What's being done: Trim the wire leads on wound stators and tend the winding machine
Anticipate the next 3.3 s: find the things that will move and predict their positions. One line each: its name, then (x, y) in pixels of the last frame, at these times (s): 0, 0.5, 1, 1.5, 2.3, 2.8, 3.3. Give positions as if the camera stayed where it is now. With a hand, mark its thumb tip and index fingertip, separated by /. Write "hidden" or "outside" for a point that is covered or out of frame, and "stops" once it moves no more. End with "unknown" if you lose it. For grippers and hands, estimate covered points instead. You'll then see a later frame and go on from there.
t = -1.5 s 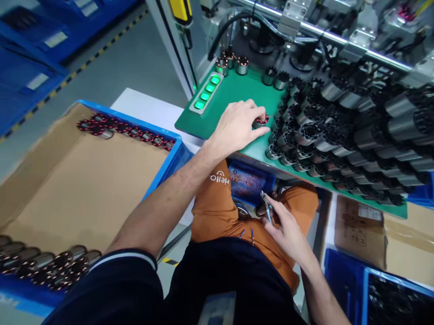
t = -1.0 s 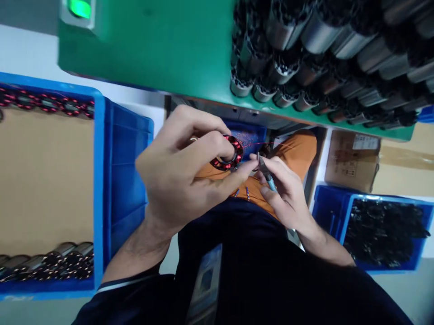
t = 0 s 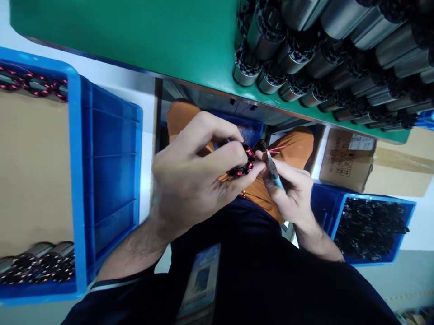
blue-handled wire cutters: (273, 169) (269, 165) (274, 166) (278, 164) (248, 148) (252, 150) (255, 151)
copper-wound stator: (240, 159) (255, 136) (259, 134) (261, 139) (227, 133) outside outside
left hand: (257, 165)/(249, 170) (269, 138)/(249, 143) (280, 133)/(256, 145) (280, 141)/(255, 150) (236, 125)/(225, 136) outside outside
right hand: (269, 182)/(255, 156) (264, 170)/(263, 141) (264, 167)/(270, 137) (267, 168)/(271, 140) (245, 156)/(238, 134) unknown

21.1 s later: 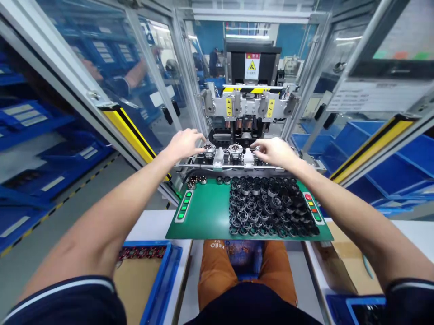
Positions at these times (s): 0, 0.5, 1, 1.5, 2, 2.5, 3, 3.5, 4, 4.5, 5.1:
copper-wound stator: (209, 148) (207, 147) (211, 150) (207, 186) (208, 198) (200, 195) (204, 197) stops
copper-wound stator: (235, 149) (233, 150) (234, 149) (213, 185) (212, 198) stops
copper-wound stator: (259, 149) (259, 149) (259, 149) (259, 149) (259, 149) (259, 149) (259, 149) (259, 149) (263, 149) (264, 151) (231, 155)
left hand: (206, 151)/(202, 143) (210, 151)/(205, 147) (212, 151)/(207, 148) (203, 193)/(200, 191) (196, 206)/(200, 197) (193, 208)/(194, 199) (185, 208)/(195, 195) (254, 151)/(253, 149) (268, 154)/(260, 150) (268, 156)/(262, 152) (241, 164)/(233, 164)
right hand: (257, 154)/(254, 149) (233, 159)/(237, 156) (232, 158)/(236, 157) (213, 189)/(216, 187) (209, 202)/(209, 199) (210, 212)/(216, 200) (263, 185)/(260, 176) (301, 155)/(298, 149) (291, 157)/(288, 156) (288, 162)/(291, 161) (292, 158)/(293, 158)

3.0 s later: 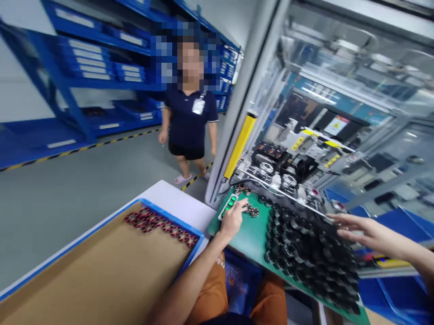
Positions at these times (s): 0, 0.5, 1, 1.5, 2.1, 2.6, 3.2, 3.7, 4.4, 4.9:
copper-wound stator: (313, 192) (313, 192) (314, 192) (312, 194) (295, 185) (236, 213) (248, 213) stops
copper-wound stator: (338, 206) (338, 206) (336, 204) (336, 205) (338, 205) (303, 210) (252, 218) stops
unwound stator core: hidden hidden hidden hidden hidden hidden hidden (288, 250) (350, 274) (283, 249)
unwound stator core: hidden hidden hidden hidden hidden hidden hidden (299, 259) (365, 281) (407, 319)
left hand: (238, 210)/(250, 204) (323, 193)/(320, 191) (319, 199)/(311, 192) (318, 201)/(312, 194) (312, 199)/(299, 194) (246, 221)/(238, 222) (260, 226)/(259, 221) (293, 255)/(290, 250) (366, 296)/(345, 261) unknown
right hand: (337, 230)/(324, 219) (356, 216)/(352, 209) (340, 213)/(335, 210) (334, 216)/(338, 216) (340, 214)/(341, 214) unknown

